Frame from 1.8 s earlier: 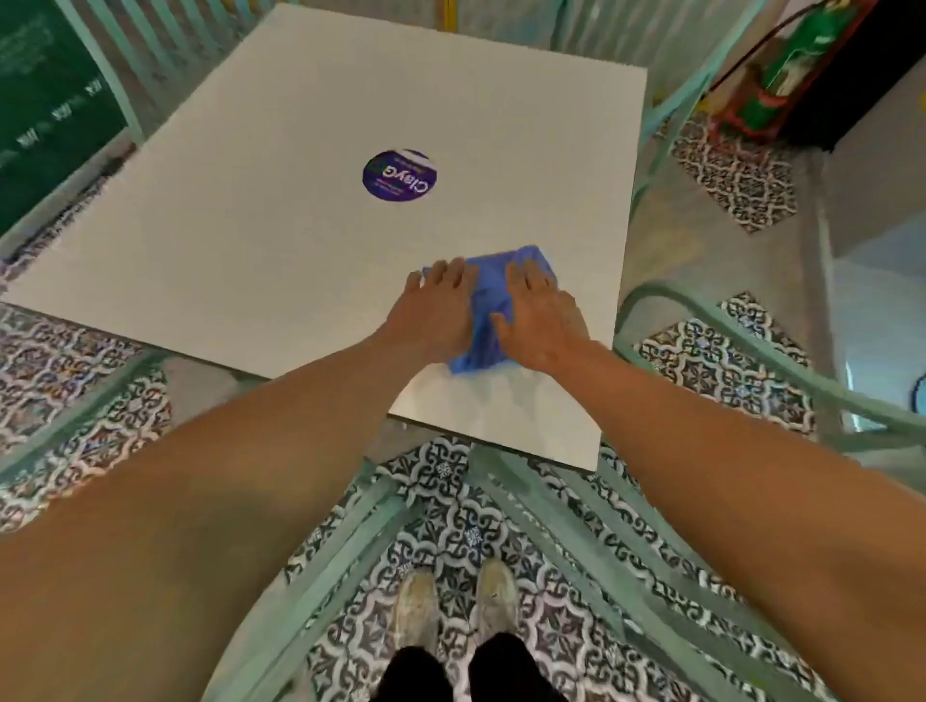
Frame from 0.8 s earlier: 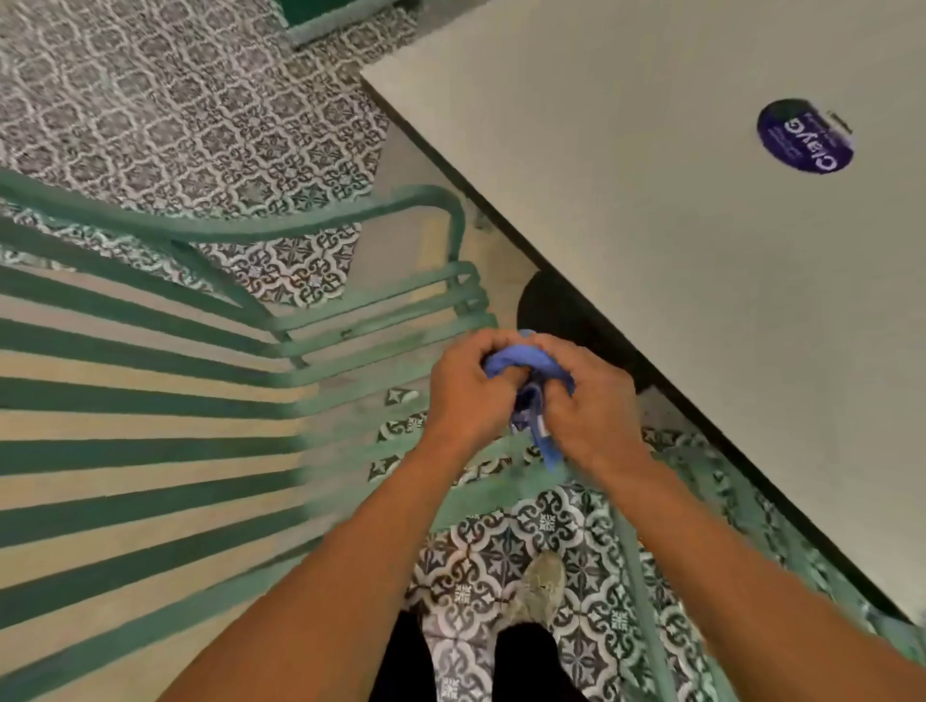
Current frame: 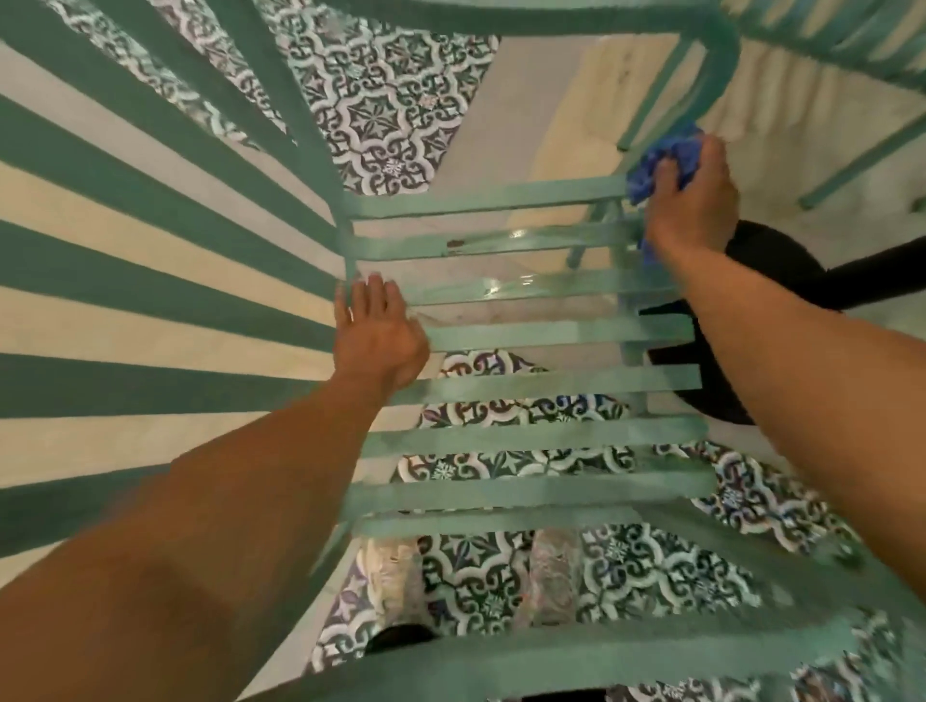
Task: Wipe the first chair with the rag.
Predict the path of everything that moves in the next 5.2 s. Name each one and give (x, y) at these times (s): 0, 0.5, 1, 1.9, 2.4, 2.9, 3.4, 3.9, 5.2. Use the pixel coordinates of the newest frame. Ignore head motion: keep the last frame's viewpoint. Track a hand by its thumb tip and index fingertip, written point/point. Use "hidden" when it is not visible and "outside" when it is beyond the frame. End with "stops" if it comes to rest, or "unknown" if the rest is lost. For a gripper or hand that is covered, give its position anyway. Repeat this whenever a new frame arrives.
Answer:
blue rag: (663, 171) (414, 214) (454, 252) (508, 308) (408, 390) (548, 439) (659, 423) (536, 365) (457, 278)
left hand: (412, 318)/(385, 277) (408, 327)/(387, 278) (412, 329)/(389, 282) (388, 345)/(384, 279) (417, 327)/(388, 283) (423, 329)/(390, 281) (423, 327)/(387, 280) (412, 326)/(389, 280) (415, 341)/(398, 288)
right hand: (670, 159)/(680, 148) (401, 256)/(396, 231) (451, 291)/(447, 267) (517, 358)/(495, 316) (390, 442)/(357, 407) (580, 494)/(525, 478) (675, 443)/(663, 424) (540, 375)/(535, 358) (424, 301)/(413, 287)

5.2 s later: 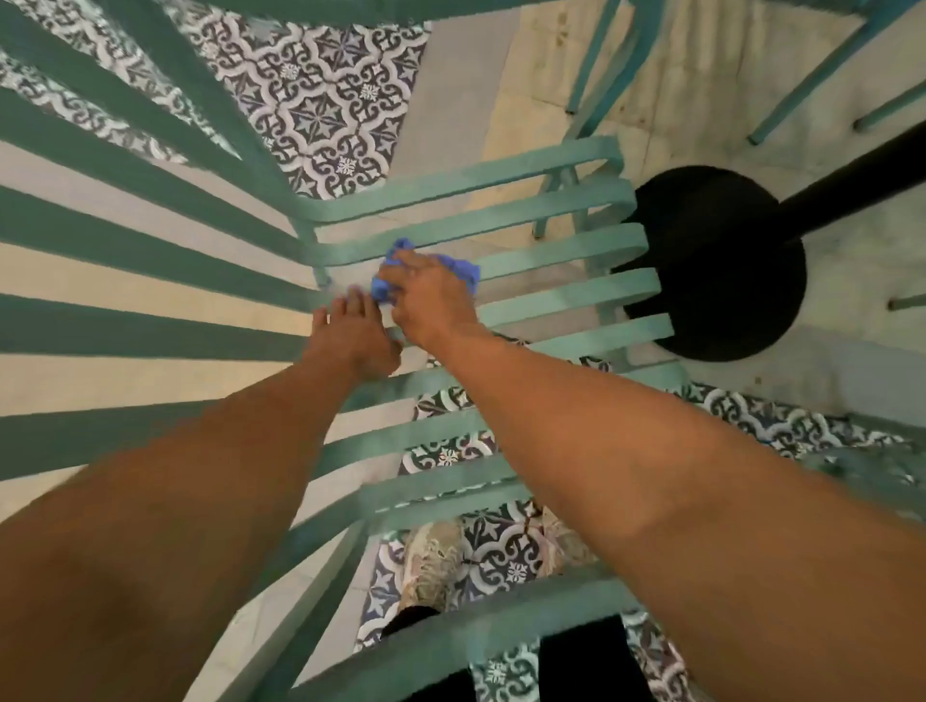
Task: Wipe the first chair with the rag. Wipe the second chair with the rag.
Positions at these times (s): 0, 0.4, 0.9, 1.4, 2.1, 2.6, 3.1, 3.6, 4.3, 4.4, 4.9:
blue rag: (425, 271) (888, 473) outside hidden outside outside outside outside outside outside outside
left hand: (396, 338)/(370, 290) (742, 413)/(738, 314) outside unknown
right hand: (397, 298)/(384, 287) (913, 505)/outside outside unknown

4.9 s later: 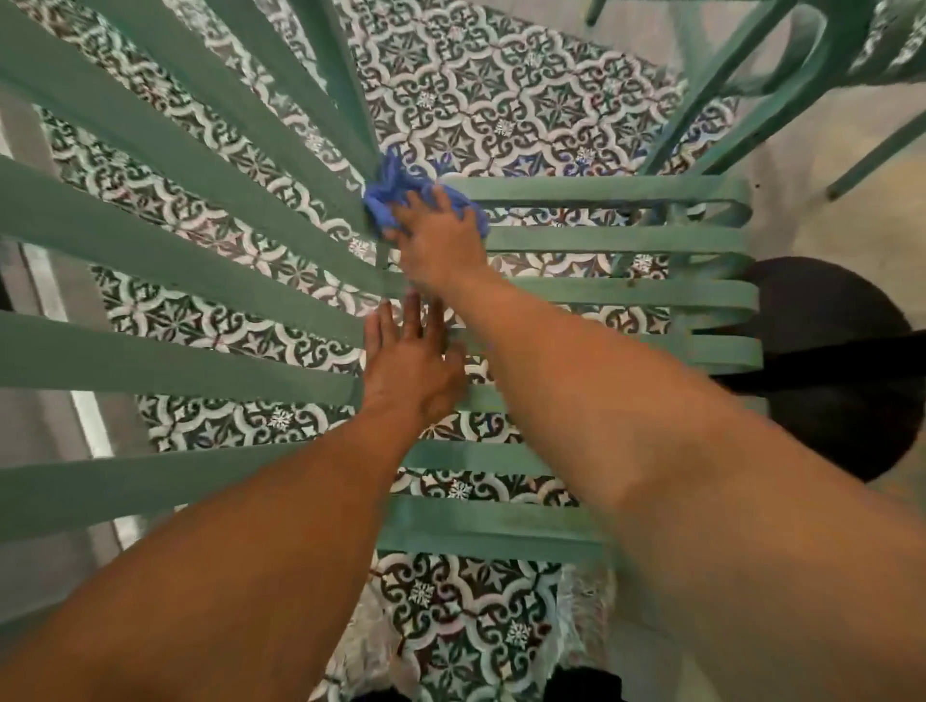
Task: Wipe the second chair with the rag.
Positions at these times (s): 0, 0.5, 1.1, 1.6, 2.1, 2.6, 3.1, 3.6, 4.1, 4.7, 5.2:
blue rag: (411, 195) (573, 260) (660, 283) (741, 339) (466, 386) (401, 486) (669, 505) (787, 417) (527, 400) (407, 301) (664, 312)
left hand: (456, 343)/(432, 290) (460, 338)/(433, 286) (426, 359)/(416, 287) (419, 368)/(417, 307) (464, 318)/(434, 323) (466, 368)/(438, 313) (469, 377)/(442, 313) (458, 373)/(439, 313) (450, 346)/(435, 306) (434, 382)/(416, 324) (444, 376)/(437, 305)
right hand: (400, 237)/(391, 204) (558, 272)/(560, 265) (622, 308)/(626, 292) (732, 390)/(717, 349) (469, 443)/(424, 410) (410, 552)/(377, 533) (688, 562)/(635, 540) (796, 430)/(790, 406) (538, 438)/(510, 400) (384, 301)/(380, 265) (707, 309)/(694, 285)

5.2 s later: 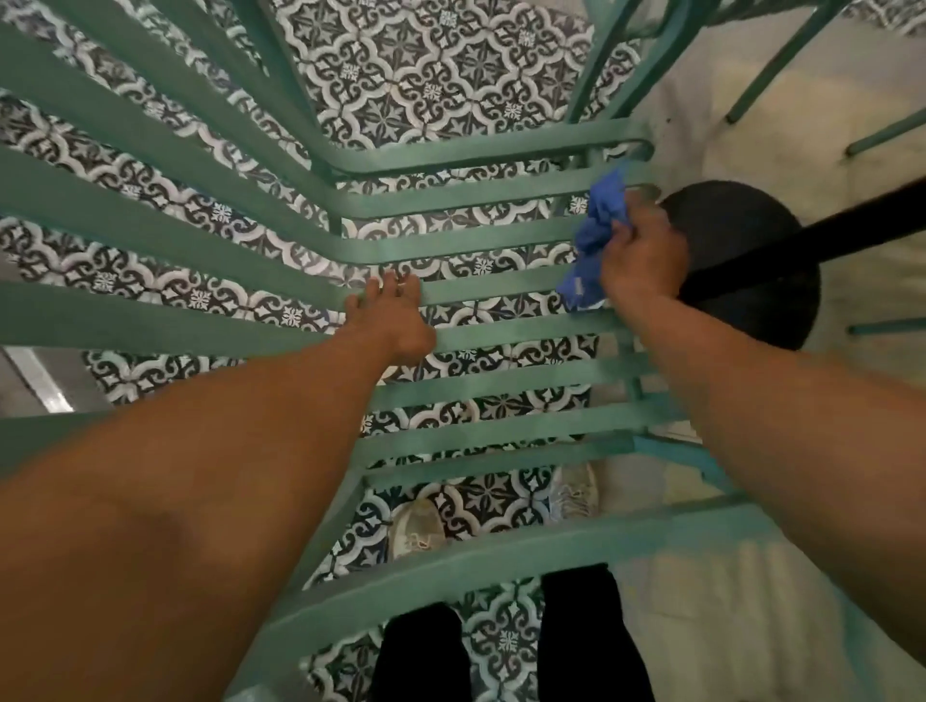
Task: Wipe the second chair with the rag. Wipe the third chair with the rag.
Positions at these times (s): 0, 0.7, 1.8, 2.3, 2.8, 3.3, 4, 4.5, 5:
blue rag: (598, 237) (916, 520) hidden outside outside outside outside outside outside
left hand: (428, 323)/(409, 265) (891, 503)/(847, 374) unknown
right hand: (629, 229)/(617, 211) outside unknown

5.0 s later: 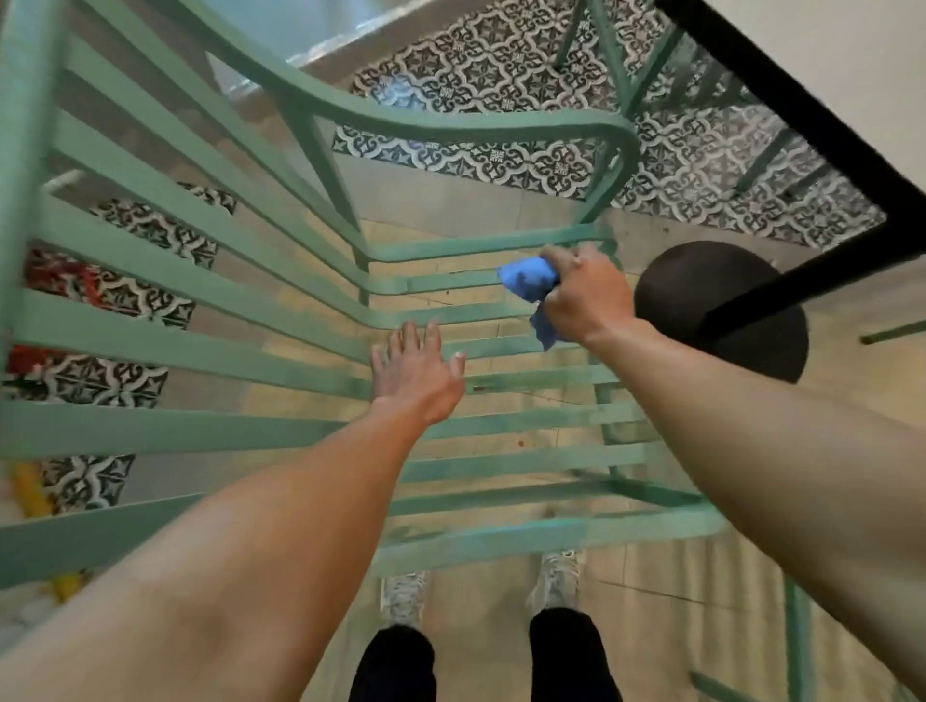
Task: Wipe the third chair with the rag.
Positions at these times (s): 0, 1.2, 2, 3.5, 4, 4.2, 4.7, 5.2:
blue rag: (532, 290) (544, 253) (411, 323) (429, 449) (534, 435) (411, 462) (543, 366) (549, 312)
left hand: (458, 351)/(429, 313) (449, 375)/(428, 341) (438, 389)/(426, 359) (429, 363)/(411, 346) (433, 366)/(414, 344) (432, 365)/(414, 344) (428, 375)/(414, 345) (437, 386)/(417, 348)
right hand: (558, 314)/(549, 277) (517, 272)/(533, 252) (403, 354)/(391, 322) (446, 481)/(406, 470) (532, 471)/(493, 453) (421, 497)/(383, 490) (506, 370)/(529, 331) (562, 335)/(553, 292)

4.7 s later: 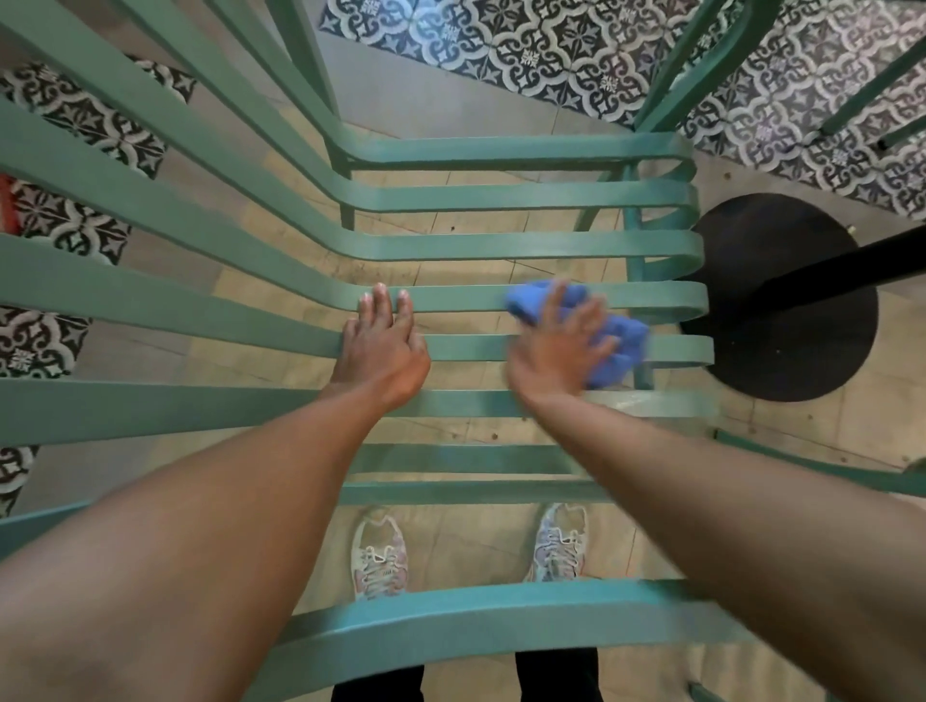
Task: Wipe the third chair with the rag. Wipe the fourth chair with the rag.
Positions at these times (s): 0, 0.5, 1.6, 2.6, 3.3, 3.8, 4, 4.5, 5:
blue rag: (579, 330) (594, 255) outside hidden hidden outside outside outside outside
left hand: (417, 330)/(400, 286) (429, 345)/(405, 290) outside unknown
right hand: (526, 332)/(564, 280) (609, 289)/(604, 226) outside unknown

